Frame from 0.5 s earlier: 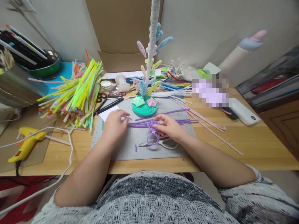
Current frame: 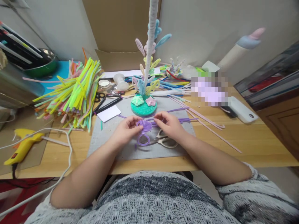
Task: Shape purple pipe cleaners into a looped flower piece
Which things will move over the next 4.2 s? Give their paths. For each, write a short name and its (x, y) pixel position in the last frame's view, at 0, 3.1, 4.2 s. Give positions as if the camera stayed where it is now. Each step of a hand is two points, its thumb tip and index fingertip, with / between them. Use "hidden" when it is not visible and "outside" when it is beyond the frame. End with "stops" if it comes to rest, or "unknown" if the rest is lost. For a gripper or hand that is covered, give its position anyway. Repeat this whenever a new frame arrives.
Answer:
purple looped pipe cleaner flower piece: (145, 131) (147, 137) (150, 122)
right hand: (153, 121)/(153, 121) (149, 133)/(144, 132) (159, 116)/(160, 117)

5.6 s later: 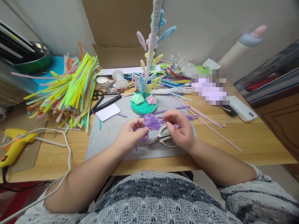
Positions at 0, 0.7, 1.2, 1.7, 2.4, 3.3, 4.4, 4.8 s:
purple looped pipe cleaner flower piece: (150, 123) (155, 127) (153, 126) (150, 125) (150, 126) (151, 137) (149, 140) (147, 143)
long purple pipe cleaner: (176, 126) (175, 127) (187, 131) (187, 132) (188, 134) (188, 135) (187, 134) (185, 134)
left hand: (152, 129)/(148, 127) (150, 134)/(155, 133) (155, 130)/(150, 130) (153, 128)/(150, 130) (153, 130)/(151, 129) (149, 133)/(153, 128) (151, 130)/(152, 131) (150, 131)/(148, 131)
right hand: (164, 125)/(160, 121) (155, 129)/(156, 132) (153, 128)/(152, 128) (153, 127)/(155, 131) (155, 124)/(153, 123) (151, 130)/(151, 129) (156, 129)/(150, 128) (153, 133)/(150, 133)

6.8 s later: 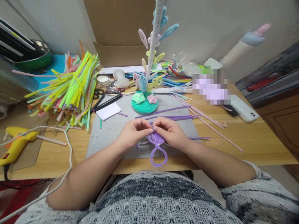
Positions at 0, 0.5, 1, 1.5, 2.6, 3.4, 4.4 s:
purple looped pipe cleaner flower piece: (157, 145) (159, 144) (156, 146) (156, 143) (151, 144) (153, 148) (149, 152)
long purple pipe cleaner: (189, 138) (189, 137) (186, 138) (187, 136) (190, 132) (188, 132) (186, 124)
left hand: (155, 131)/(151, 129) (155, 132)/(151, 128) (152, 131)/(151, 130) (152, 129)/(150, 128) (150, 133)/(150, 134) (151, 134)/(152, 136) (154, 142)/(150, 142)
right hand: (153, 128)/(154, 130) (153, 129)/(154, 131) (150, 131)/(153, 130) (152, 128)/(153, 130) (152, 132)/(156, 133) (154, 133)/(154, 134) (157, 140)/(157, 140)

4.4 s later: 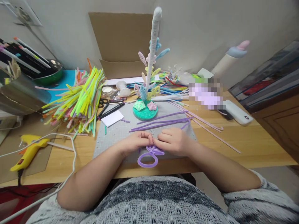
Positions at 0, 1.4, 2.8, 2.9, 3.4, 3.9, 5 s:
purple looped pipe cleaner flower piece: (151, 155) (147, 149) (147, 153) stops
long purple pipe cleaner: (183, 128) (183, 126) (182, 130) (190, 135) (187, 133) (183, 131) (183, 161)
left hand: (155, 145)/(152, 145) (155, 138)/(152, 139) (153, 143)/(151, 143) stops
right hand: (157, 144)/(158, 143) (157, 138)/(154, 136) (156, 140)/(160, 145) (156, 140)/(160, 145) (157, 141)/(158, 145) (156, 141)/(160, 145) (156, 138)/(159, 140)

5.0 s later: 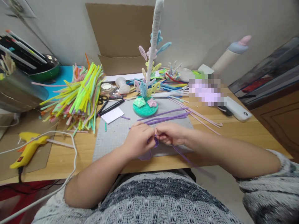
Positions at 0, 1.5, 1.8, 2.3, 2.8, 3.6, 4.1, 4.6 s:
purple looped pipe cleaner flower piece: (149, 148) (144, 150) (144, 151) (147, 150) (148, 142) (146, 126) (153, 132) (153, 132)
long purple pipe cleaner: (184, 156) (188, 119) (179, 119) (185, 125) (200, 121) (178, 157) (177, 153) (177, 154)
left hand: (153, 138)/(152, 140) (155, 140)/(154, 142) (153, 141)/(152, 142) (152, 138)/(150, 142) (151, 130)/(150, 133) (147, 121)/(145, 123) (152, 128)/(150, 130) (154, 131)/(151, 131)
right hand: (156, 135)/(159, 136) (159, 141)/(159, 140) (158, 142)/(159, 141) (157, 137)/(160, 140) (155, 130)/(157, 132) (150, 129)/(155, 136) (155, 126)/(153, 126) (154, 127)/(157, 126)

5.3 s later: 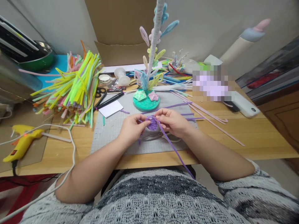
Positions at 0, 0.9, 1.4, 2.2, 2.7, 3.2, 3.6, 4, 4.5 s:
purple looped pipe cleaner flower piece: (152, 125) (152, 132) (154, 135) (149, 118) (148, 118) (149, 118) (144, 115) (133, 102) (144, 106)
long purple pipe cleaner: (174, 149) (174, 151) (175, 152) (189, 158) (190, 158) (184, 151) (187, 142) (162, 104) (155, 155)
left hand: (152, 122)/(149, 122) (156, 124)/(151, 125) (158, 127)/(153, 127) (149, 119)/(144, 121) (150, 119)/(146, 123) (150, 120)/(147, 122) (142, 112)/(137, 115) (130, 104)/(125, 108) (140, 109)/(134, 112)
right hand: (155, 117)/(156, 118) (150, 119)/(153, 122) (150, 121)/(153, 123) (151, 122)/(148, 120) (151, 122)/(149, 122) (150, 121)/(151, 123) (157, 123)/(157, 124) (177, 102)/(174, 103) (165, 138)/(156, 139)

